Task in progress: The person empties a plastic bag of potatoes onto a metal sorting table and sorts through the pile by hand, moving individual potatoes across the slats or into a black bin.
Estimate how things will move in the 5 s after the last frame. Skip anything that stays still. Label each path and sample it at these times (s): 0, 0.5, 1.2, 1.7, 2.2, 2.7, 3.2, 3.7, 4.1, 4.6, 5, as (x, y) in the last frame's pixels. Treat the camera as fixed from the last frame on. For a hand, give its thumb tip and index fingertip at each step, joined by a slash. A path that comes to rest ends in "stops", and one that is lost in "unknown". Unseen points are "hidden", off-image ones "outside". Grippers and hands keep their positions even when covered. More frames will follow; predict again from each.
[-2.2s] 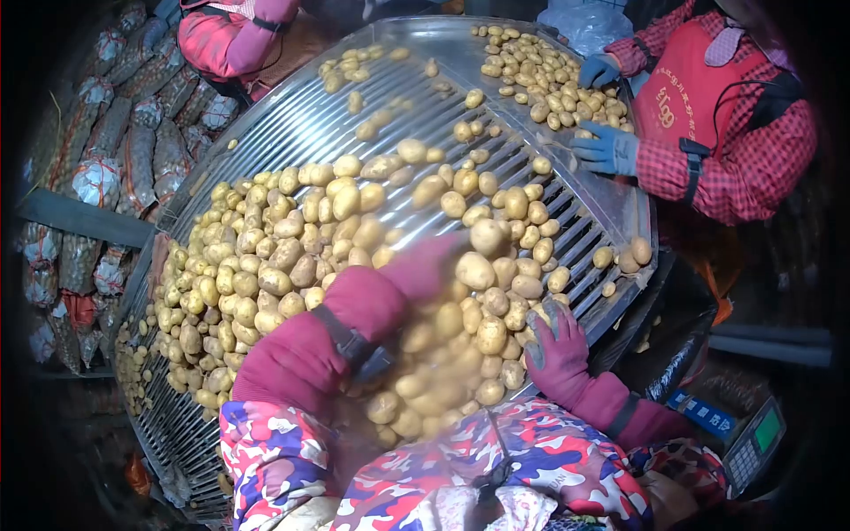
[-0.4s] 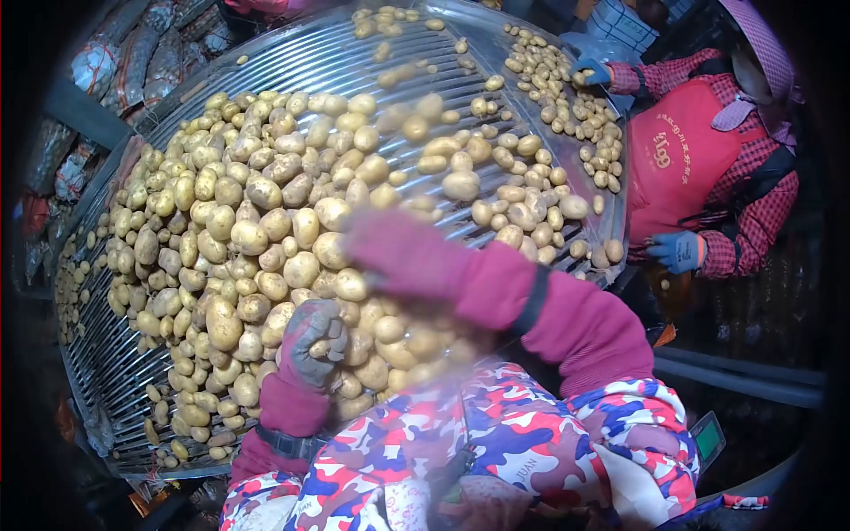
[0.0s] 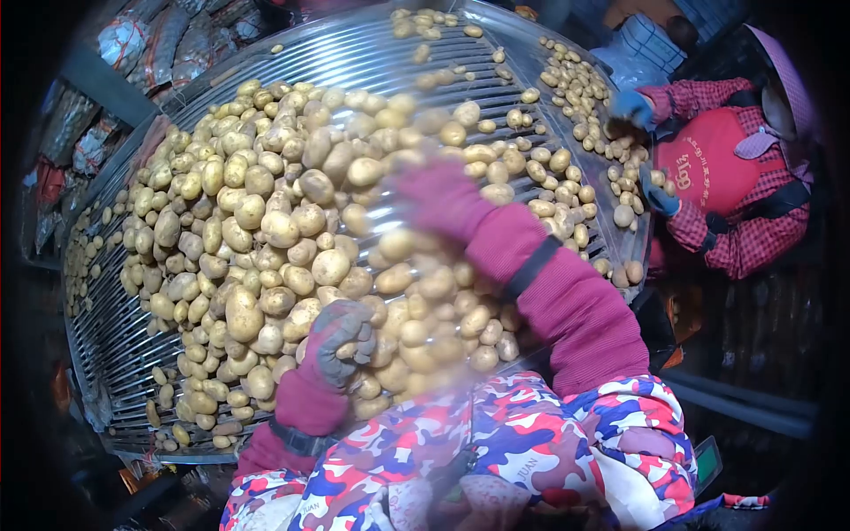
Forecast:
handful of small potatoes: (347, 349) (349, 343) (346, 341) (358, 312) (355, 319) (352, 324) (354, 331) (335, 319) (343, 322) (347, 323) (350, 323)
left hand: (352, 316)/(364, 313) (354, 311)/(371, 292) (354, 317)/(364, 273) (351, 310)/(370, 272) (351, 311)/(366, 276) (316, 293)/(360, 272) (327, 302)/(367, 289) (329, 289)/(376, 289) (317, 299)/(373, 291) (321, 294)/(373, 294) (316, 299)/(366, 287)
right hand: (400, 207)/(389, 185) (401, 147)/(394, 138) (399, 181)/(400, 167) (343, 198)/(337, 178) (359, 178)/(370, 167) (364, 313)/(342, 280) (357, 311)/(333, 287) (325, 190)/(317, 180) (385, 217)/(371, 187) (390, 300)/(367, 255) (455, 226)/(442, 195)

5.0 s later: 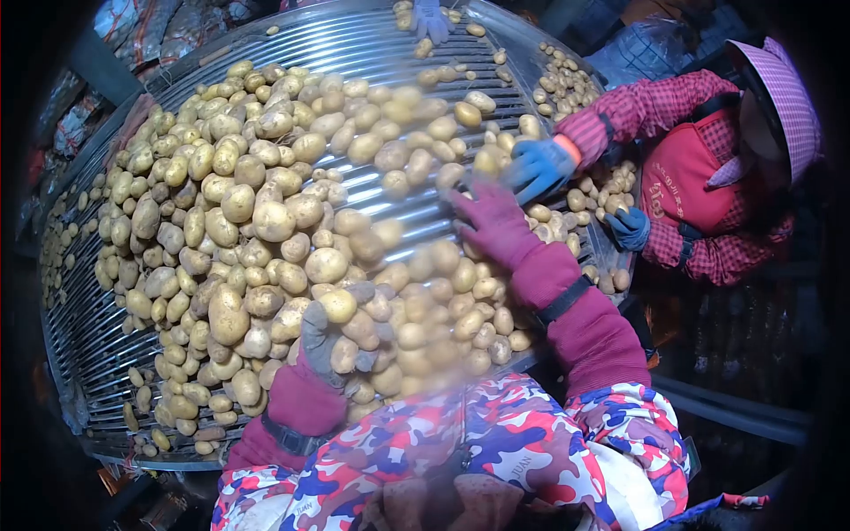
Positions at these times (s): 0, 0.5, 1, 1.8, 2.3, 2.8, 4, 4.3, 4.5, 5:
handful of small potatoes: (351, 328) (351, 325) (358, 318) (366, 326) (366, 287) (373, 271) (311, 261) stops
pale yellow potato: hidden hidden hidden hidden hidden hidden hidden hidden (572, 227) (566, 267)
left hand: (316, 302)/(366, 289) (324, 303)/(366, 293) (329, 294)/(370, 282) (331, 293)/(398, 295) (342, 242)/(389, 258) (353, 229)/(402, 241) (282, 231)/(333, 228) (285, 230)/(337, 228) (278, 236)/(332, 233) (284, 232)/(334, 229)
right hand: (455, 227)/(443, 195) (461, 300)/(456, 280) (483, 348)/(491, 317) (492, 338)/(506, 306) (549, 293)/(567, 270) (492, 295)/(486, 267) (565, 222)/(575, 211) (563, 228)/(576, 211) (559, 231)/(575, 215) (577, 272)/(564, 245)

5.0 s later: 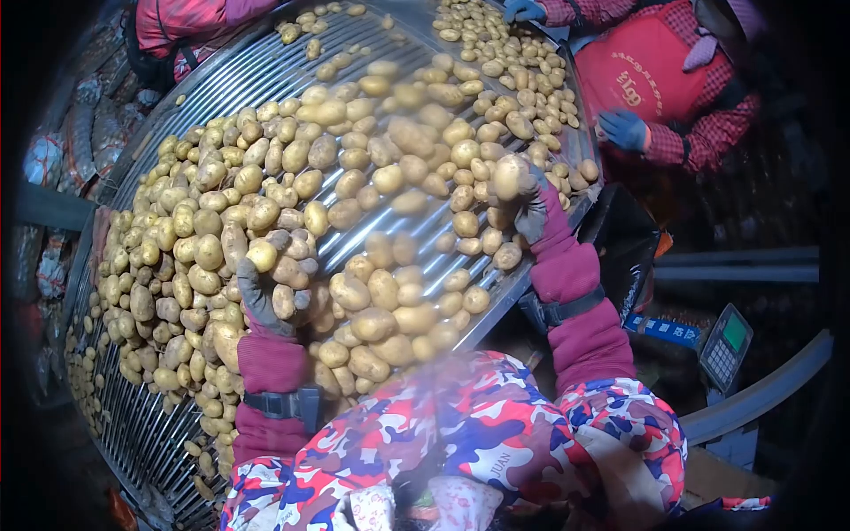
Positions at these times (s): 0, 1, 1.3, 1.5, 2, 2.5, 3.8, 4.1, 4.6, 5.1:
handful of small potatoes: (279, 271) (286, 257) (288, 246) (423, 288) hidden hidden hidden hidden hidden hidden
pale yellow potato: (511, 177) (595, 313) (572, 393) hidden hidden hidden hidden hidden hidden hidden
large tan potato: hidden hidden hidden hidden hidden hidden hidden hidden (429, 113) (456, 130)
long knobby potato: hidden hidden hidden hidden hidden hidden hidden (411, 221) (410, 201) (410, 201)
left hand: (244, 256)/(286, 235) (252, 241)/(294, 218) (260, 230)/(295, 212) (409, 259)/(442, 253) (558, 384)/(561, 369) (356, 349)/(357, 307) (242, 286)/(239, 253) (243, 285)/(240, 253) (241, 280)/(242, 249) (239, 277)/(241, 249)
right hand: (522, 176)/(503, 157) (606, 303)/(594, 290) (580, 384)/(570, 378) (531, 394)/(522, 390) (508, 395)/(501, 391) (533, 344)/(536, 330) (381, 168)/(378, 136) (400, 195)/(390, 162) (425, 120)/(417, 107) (484, 116)/(452, 111)

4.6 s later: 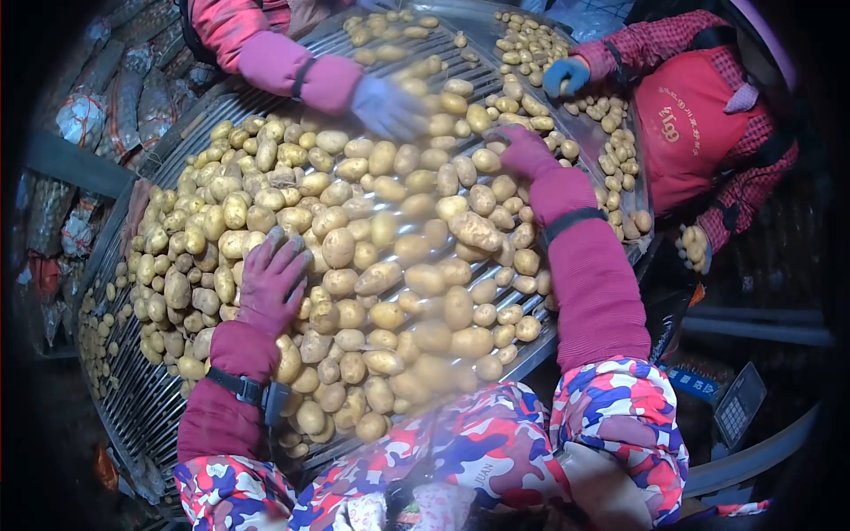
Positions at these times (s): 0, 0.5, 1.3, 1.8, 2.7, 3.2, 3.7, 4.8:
large tan potato: (497, 143) (529, 171) (640, 274) hidden hidden hidden hidden hidden
long knobby potato: (475, 231) (475, 231) (609, 279) hidden hidden hidden hidden hidden
pair of large potatoes: hidden hidden hidden hidden hidden hidden (526, 151) (656, 277)
right hand: (493, 150)/(486, 135) (557, 163)/(527, 152) (646, 290)/(653, 259) (616, 267)/(615, 250) (564, 217)/(559, 201) (532, 197)/(534, 177) (514, 167)/(528, 144) (690, 300)/(658, 256)

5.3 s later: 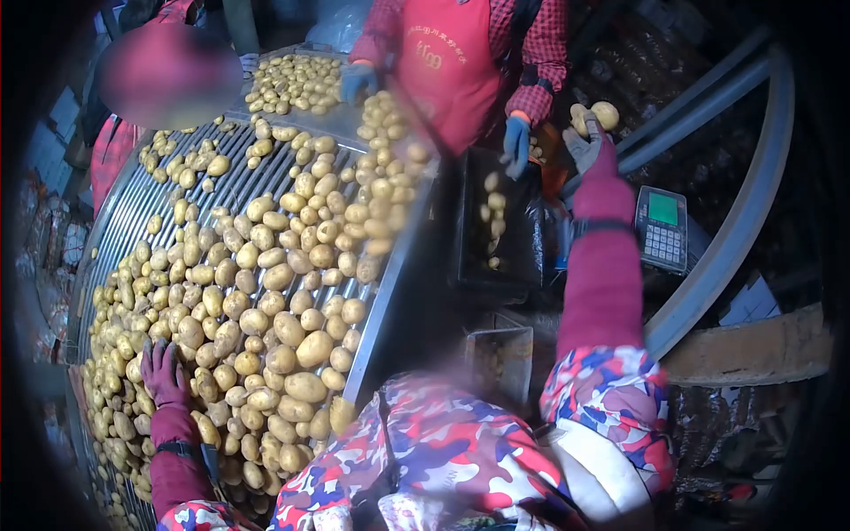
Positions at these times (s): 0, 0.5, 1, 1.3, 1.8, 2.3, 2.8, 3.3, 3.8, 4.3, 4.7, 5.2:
handful of large yellow potatoes: hidden hidden hidden hidden (313, 326) (315, 327) (344, 382) (353, 383) (351, 317) (409, 270) (557, 134) hidden
left hand: (176, 368)/(169, 347) (177, 368)/(170, 346) (177, 367)/(170, 345) (178, 365)/(170, 344) (205, 358)/(194, 340) (242, 352)/(231, 338) (287, 381)/(283, 345) (309, 335)/(287, 304) (307, 320)/(294, 287) (364, 266)/(360, 247) (352, 281)/(349, 263) (326, 347)/(316, 316)
right hand: (593, 111)/(592, 106) (413, 242)/(409, 228) (335, 255)/(336, 239) (297, 394)/(277, 381) (327, 341)/(314, 308) (314, 341)/(317, 320) (325, 372)/(306, 354) (347, 386)/(343, 341) (349, 296)/(327, 292) (408, 230)/(387, 244) (580, 131)/(563, 124) (479, 190)/(466, 187)

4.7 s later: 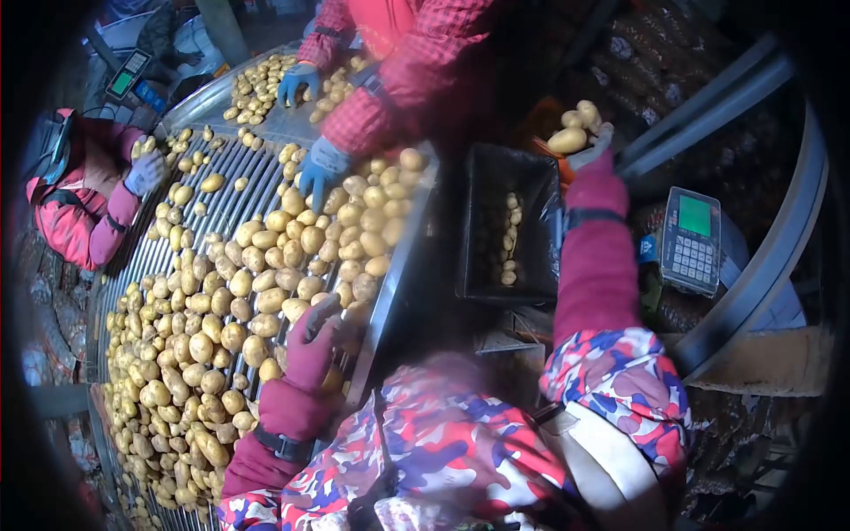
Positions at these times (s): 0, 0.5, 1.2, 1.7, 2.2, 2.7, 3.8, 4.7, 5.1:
large yellow potato: hidden hidden (298, 305) (320, 279) hidden hidden hidden hidden hidden
large round potato: hidden hidden hidden hidden hidden hidden (252, 360) (355, 364) (396, 347)
large round potato: hidden hidden hidden hidden hidden hidden hidden (327, 336) (378, 311)
left hand: (336, 320)/(335, 298) (317, 384)/(304, 353) (314, 381)/(304, 358) (316, 380)/(303, 358) (314, 378)/(305, 357) (313, 419)/(274, 389) (232, 365)/(250, 341) (329, 365)/(298, 312) (308, 346)/(297, 319)
right hand: (602, 125)/(582, 117) (479, 206)/(465, 202) (312, 323)/(295, 305) (330, 304)/(320, 259) (586, 123)/(597, 99) (321, 380)/(294, 357) (313, 347)/(291, 329) (340, 340)/(326, 328) (394, 321)/(377, 301)

